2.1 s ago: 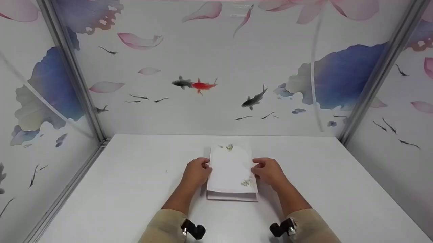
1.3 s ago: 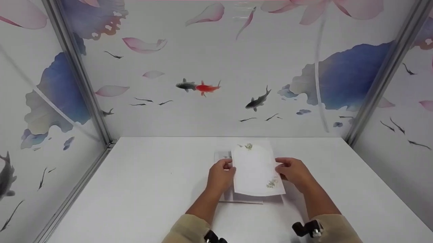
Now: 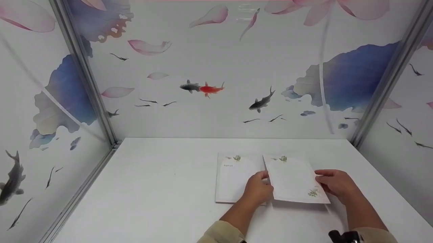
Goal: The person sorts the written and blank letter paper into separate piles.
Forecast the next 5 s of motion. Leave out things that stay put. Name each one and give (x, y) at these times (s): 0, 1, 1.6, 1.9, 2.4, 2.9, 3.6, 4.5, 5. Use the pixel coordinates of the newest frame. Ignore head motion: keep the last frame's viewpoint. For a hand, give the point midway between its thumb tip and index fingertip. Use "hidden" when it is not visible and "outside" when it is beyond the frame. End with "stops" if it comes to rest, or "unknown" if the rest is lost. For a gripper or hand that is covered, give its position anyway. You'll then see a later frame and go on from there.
left hand: (273, 180) (269, 174) (230, 159) (219, 158) (228, 168) (233, 188) (230, 184) (231, 179) (223, 170)
right hand: (317, 175) (312, 172) (278, 165) (266, 164) (251, 174) (250, 189) (253, 186) (255, 181) (264, 170)

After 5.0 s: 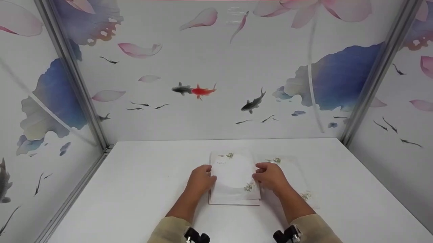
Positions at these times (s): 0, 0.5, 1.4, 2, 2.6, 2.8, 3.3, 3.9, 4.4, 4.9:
written floral letter paper: (234, 175) (231, 172) (191, 175) (179, 181) stops
left hand: (217, 171) (212, 168) (174, 172) (162, 178) (165, 174) (170, 173) (193, 169) (219, 166) (230, 181) (230, 191)
right hand: (257, 170) (254, 169) (216, 173) (204, 180) (206, 177) (209, 175) (234, 169) (260, 168) (246, 180) (245, 193)

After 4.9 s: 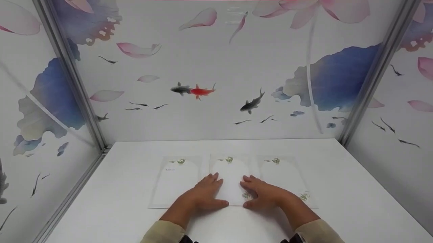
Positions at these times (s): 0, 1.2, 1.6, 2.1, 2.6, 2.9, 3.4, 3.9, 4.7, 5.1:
blank floral letter paper: (233, 180) (232, 176) (234, 178) (234, 175) (252, 173) (271, 176) (287, 178) (288, 184) stops
left hand: (229, 191) (222, 184) (222, 179) (218, 175) (231, 173) (250, 175) (268, 182) (270, 186) (251, 174) (226, 168)
right hand: (244, 193) (248, 185) (250, 178) (259, 173) (277, 171) (295, 173) (310, 176) (313, 179) (289, 169) (266, 166)

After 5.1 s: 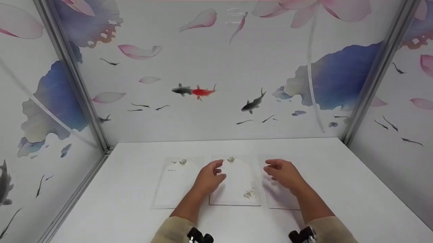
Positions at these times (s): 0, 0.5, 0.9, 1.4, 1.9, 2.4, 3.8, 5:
written floral letter paper: (235, 180) (235, 180) (235, 180) (235, 180) (235, 180) (234, 176) (234, 175) (194, 174)
left hand: (228, 168) (214, 167) (217, 170) (226, 183) (228, 188) (226, 186) (217, 172) (175, 172)
right hand: (268, 166) (249, 163) (251, 165) (246, 184) (246, 189) (247, 188) (257, 173) (219, 171)

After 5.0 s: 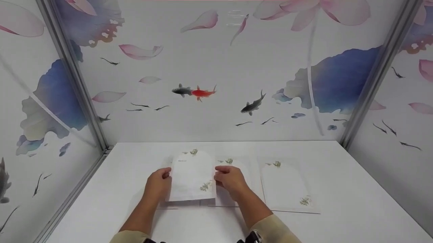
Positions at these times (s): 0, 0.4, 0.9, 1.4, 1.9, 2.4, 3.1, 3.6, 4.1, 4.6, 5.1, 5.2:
written floral letter paper: (193, 175) (179, 181) (177, 183) stops
written floral letter paper: (245, 174) (245, 174) (245, 174) (245, 174) (245, 174) (245, 174) (245, 174) (232, 178) (232, 179) (233, 179) (230, 181) (230, 182)
left hand: (174, 172) (160, 179) (161, 179) (190, 168) (212, 166) (227, 178) (227, 190) (226, 186) (226, 186) (224, 183) (214, 174) (213, 175)
right hand: (218, 172) (205, 179) (204, 182) (232, 170) (254, 172) (249, 177) (247, 191) (247, 187) (248, 188) (248, 185) (255, 179) (255, 180)

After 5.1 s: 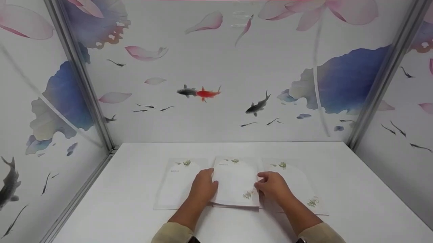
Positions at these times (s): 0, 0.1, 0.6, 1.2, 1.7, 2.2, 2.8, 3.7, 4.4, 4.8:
written floral letter paper: (235, 181) (235, 182) (232, 179) (205, 177) (188, 180) (184, 183) stops
left hand: (219, 175) (218, 176) (215, 173) (187, 174) (170, 179) (166, 181) (192, 170) (226, 169) (235, 188) (235, 191)
right hand: (259, 180) (259, 181) (256, 177) (229, 176) (212, 179) (209, 184) (227, 173) (261, 169) (249, 186) (250, 193)

